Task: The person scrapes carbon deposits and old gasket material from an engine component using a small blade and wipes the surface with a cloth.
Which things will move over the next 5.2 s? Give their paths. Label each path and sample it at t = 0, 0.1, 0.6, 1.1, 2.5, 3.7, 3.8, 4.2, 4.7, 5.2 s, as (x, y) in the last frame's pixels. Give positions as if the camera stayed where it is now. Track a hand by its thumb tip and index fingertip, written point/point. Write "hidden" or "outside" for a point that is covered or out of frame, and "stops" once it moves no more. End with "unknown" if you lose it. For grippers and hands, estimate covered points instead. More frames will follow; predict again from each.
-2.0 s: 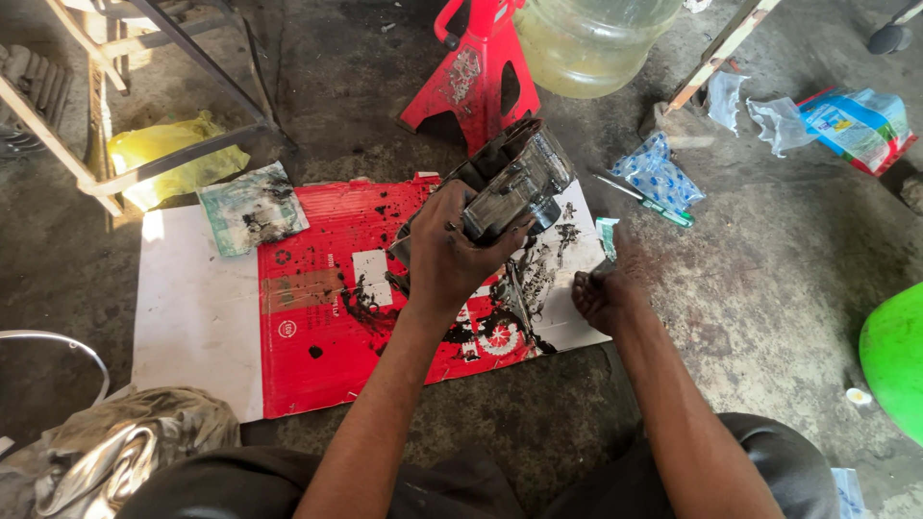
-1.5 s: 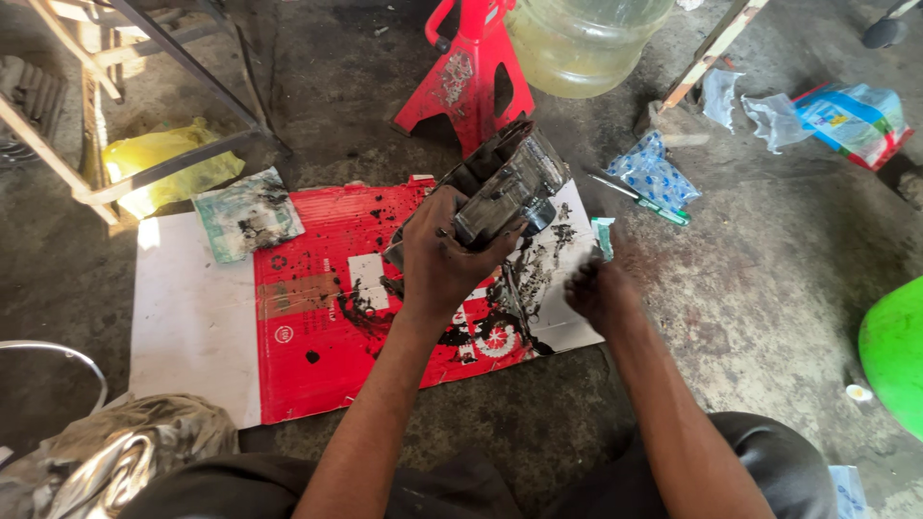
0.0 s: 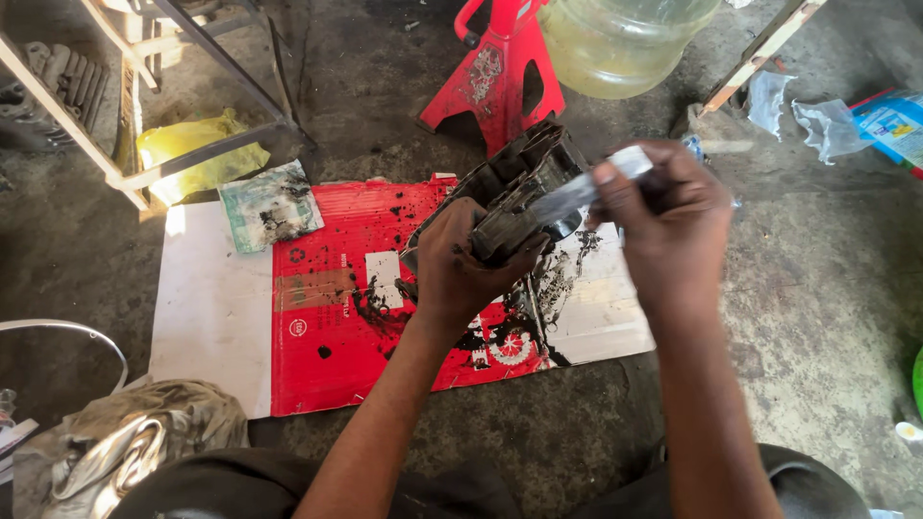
flat metal scraper blade: (588, 185) (575, 185) (546, 192) (601, 177) (580, 166) (596, 176) (587, 184) (589, 176) (588, 176) (586, 196)
right hand: (601, 169)/(612, 158) (577, 176)/(595, 158) (547, 195)/(563, 167) (598, 169)/(612, 165) (546, 194)/(602, 131) (560, 188)/(577, 194) (558, 198)/(572, 200) (553, 191)/(570, 197) (555, 193)/(577, 212) (552, 202)/(565, 199)

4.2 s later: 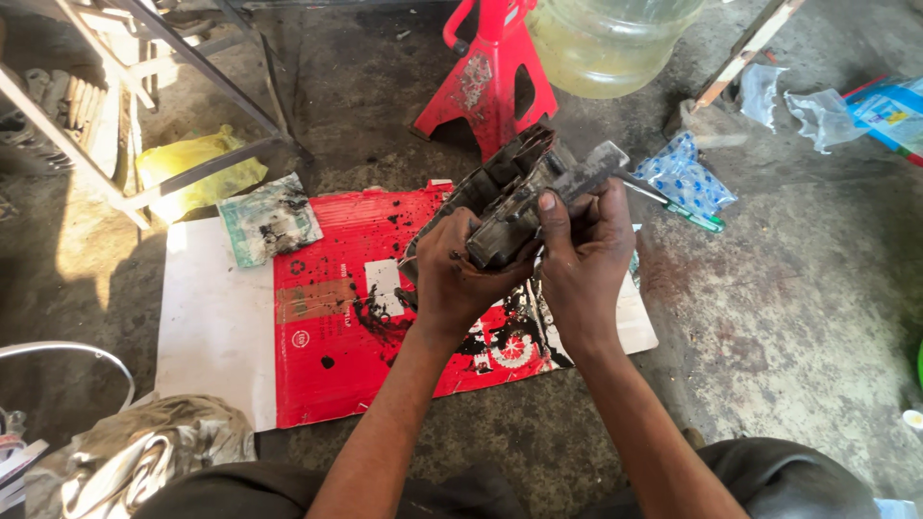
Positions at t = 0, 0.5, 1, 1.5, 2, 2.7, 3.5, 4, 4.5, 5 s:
flat metal scraper blade: (580, 177) (579, 177) (577, 198) (583, 182) (584, 180) (573, 189) (572, 194) (566, 204) (554, 208) (545, 204)
right hand: (545, 194)/(562, 199) (547, 196)/(570, 214) (544, 204)/(557, 201) (543, 197)/(551, 202) (544, 192)/(550, 203) (537, 200)/(542, 196) (536, 206)/(547, 206) (530, 210)/(536, 219) (527, 215)/(534, 226) (518, 214)/(530, 228)

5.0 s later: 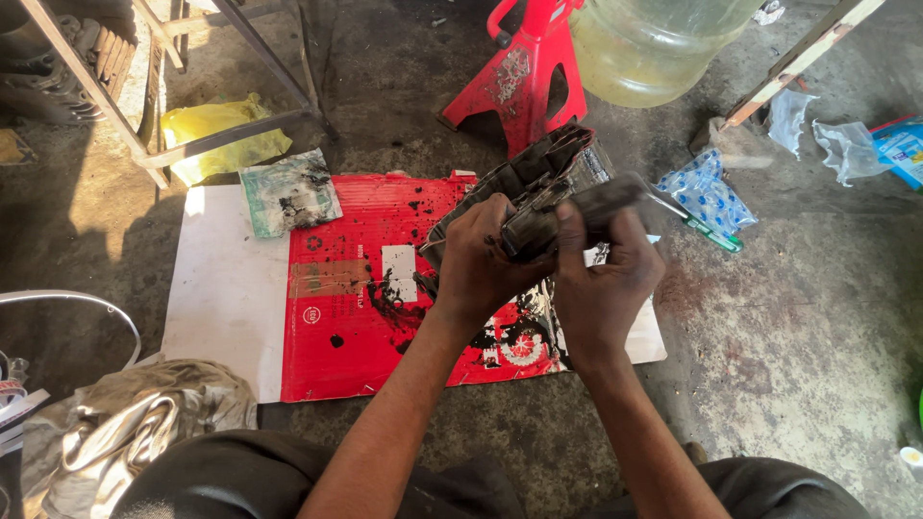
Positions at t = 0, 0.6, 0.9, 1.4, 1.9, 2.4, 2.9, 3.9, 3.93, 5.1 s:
flat metal scraper blade: (593, 200) (582, 219) (572, 225) (615, 200) (599, 202) (582, 200) (583, 211) (584, 207) (582, 207) (580, 198)
left hand: (562, 245)/(511, 225) (556, 244)/(513, 222) (553, 238)/(512, 219) (563, 246)/(517, 220) (571, 236)/(521, 207) (563, 238)/(512, 217) (557, 238)/(514, 214) (560, 232)/(510, 219) stops
right hand: (564, 208)/(574, 223) (552, 213)/(566, 224) (550, 217)/(559, 223) (573, 203)/(580, 211) (579, 202)/(583, 197) (567, 205)/(582, 208) (560, 214)/(572, 214) (559, 213)/(569, 212) stops

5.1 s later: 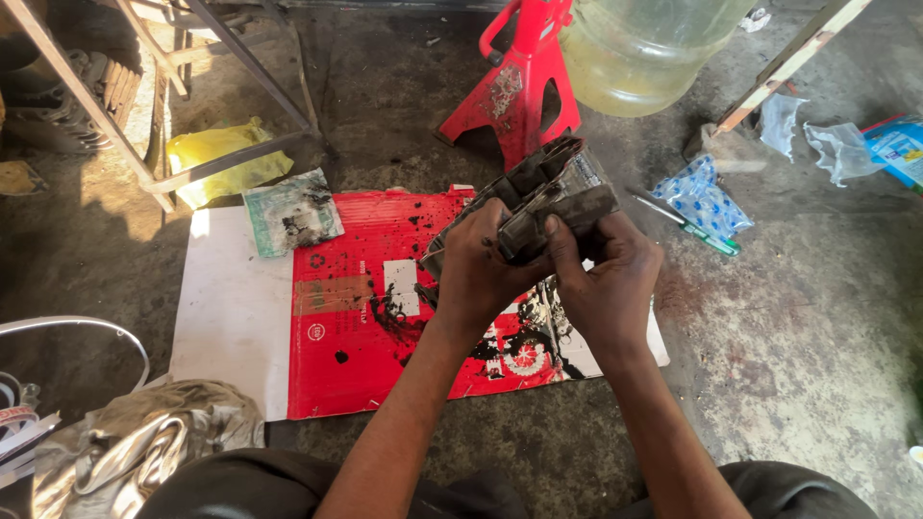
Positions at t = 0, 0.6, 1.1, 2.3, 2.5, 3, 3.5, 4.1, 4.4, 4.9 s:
flat metal scraper blade: (577, 208) (659, 174) (618, 187) (610, 194) (600, 201) (606, 197) (603, 211) (630, 198) (621, 202) (597, 206)
left hand: (563, 246)/(510, 232) (564, 266)/(517, 245) (563, 264)/(515, 250) (565, 265)/(514, 253) (562, 263)/(514, 251) (560, 266)/(511, 253) stops
right hand: (553, 220)/(561, 224) (623, 186)/(623, 196) (609, 188)/(606, 184) (599, 200)/(600, 192) (595, 200)/(595, 194) (604, 201)/(606, 195) (589, 216)/(589, 206) (613, 204)/(621, 198) (598, 210)/(607, 201) (587, 218)/(598, 205)

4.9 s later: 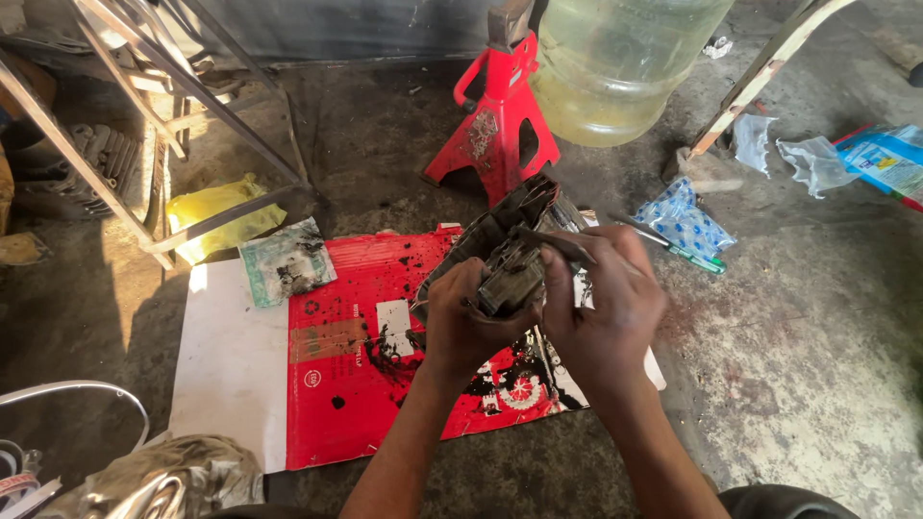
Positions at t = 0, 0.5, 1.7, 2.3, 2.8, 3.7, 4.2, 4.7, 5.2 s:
greasy metal engine casing: (503, 249) (503, 251) (514, 257) (529, 251) (533, 240) (515, 255) (505, 258) (508, 256) (500, 256)
flat metal scraper blade: (558, 244) (557, 241) (599, 330) (657, 272) (624, 209) (596, 230) (573, 233) stops
left hand: (538, 304)/(490, 288) (538, 294)/(490, 289) (529, 295)/(485, 292) (529, 295)/(493, 245) (545, 280)/(502, 239) (518, 278)/(484, 231) (520, 278)/(481, 231) (528, 286)/(483, 236) (532, 282)/(485, 241)
right hand: (551, 255)/(558, 242) (547, 243)/(556, 238) (598, 327)/(598, 334) (650, 273)/(662, 272) (624, 221)/(624, 208) (599, 239)/(601, 229) (582, 264)/(574, 222) (581, 245)/(590, 225) (567, 253)/(582, 251)

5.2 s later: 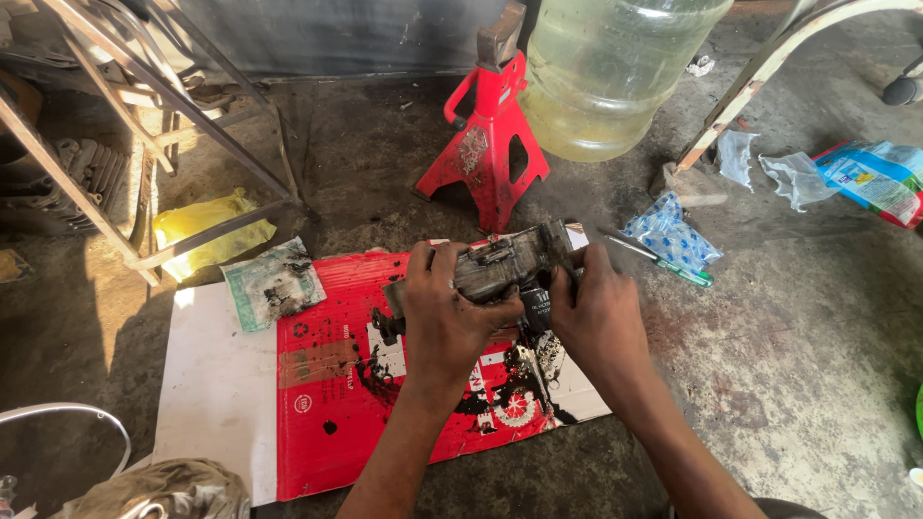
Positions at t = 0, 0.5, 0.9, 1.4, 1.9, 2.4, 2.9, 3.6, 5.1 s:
left hand: (521, 298)/(473, 256) (514, 299)/(462, 268) (512, 297)/(463, 270) (512, 305)/(465, 269) (511, 308)/(464, 273) (510, 303)/(463, 273) (514, 303)/(463, 272) (512, 302)/(464, 271) (515, 307)/(459, 276)
right hand: (556, 268)/(571, 265) (552, 242)/(569, 246) (556, 255)/(573, 261) (555, 242)/(571, 258) (551, 242)/(568, 258) (554, 247)/(568, 261) (546, 242)/(560, 252) (548, 242)/(559, 255) (556, 249)/(568, 259)

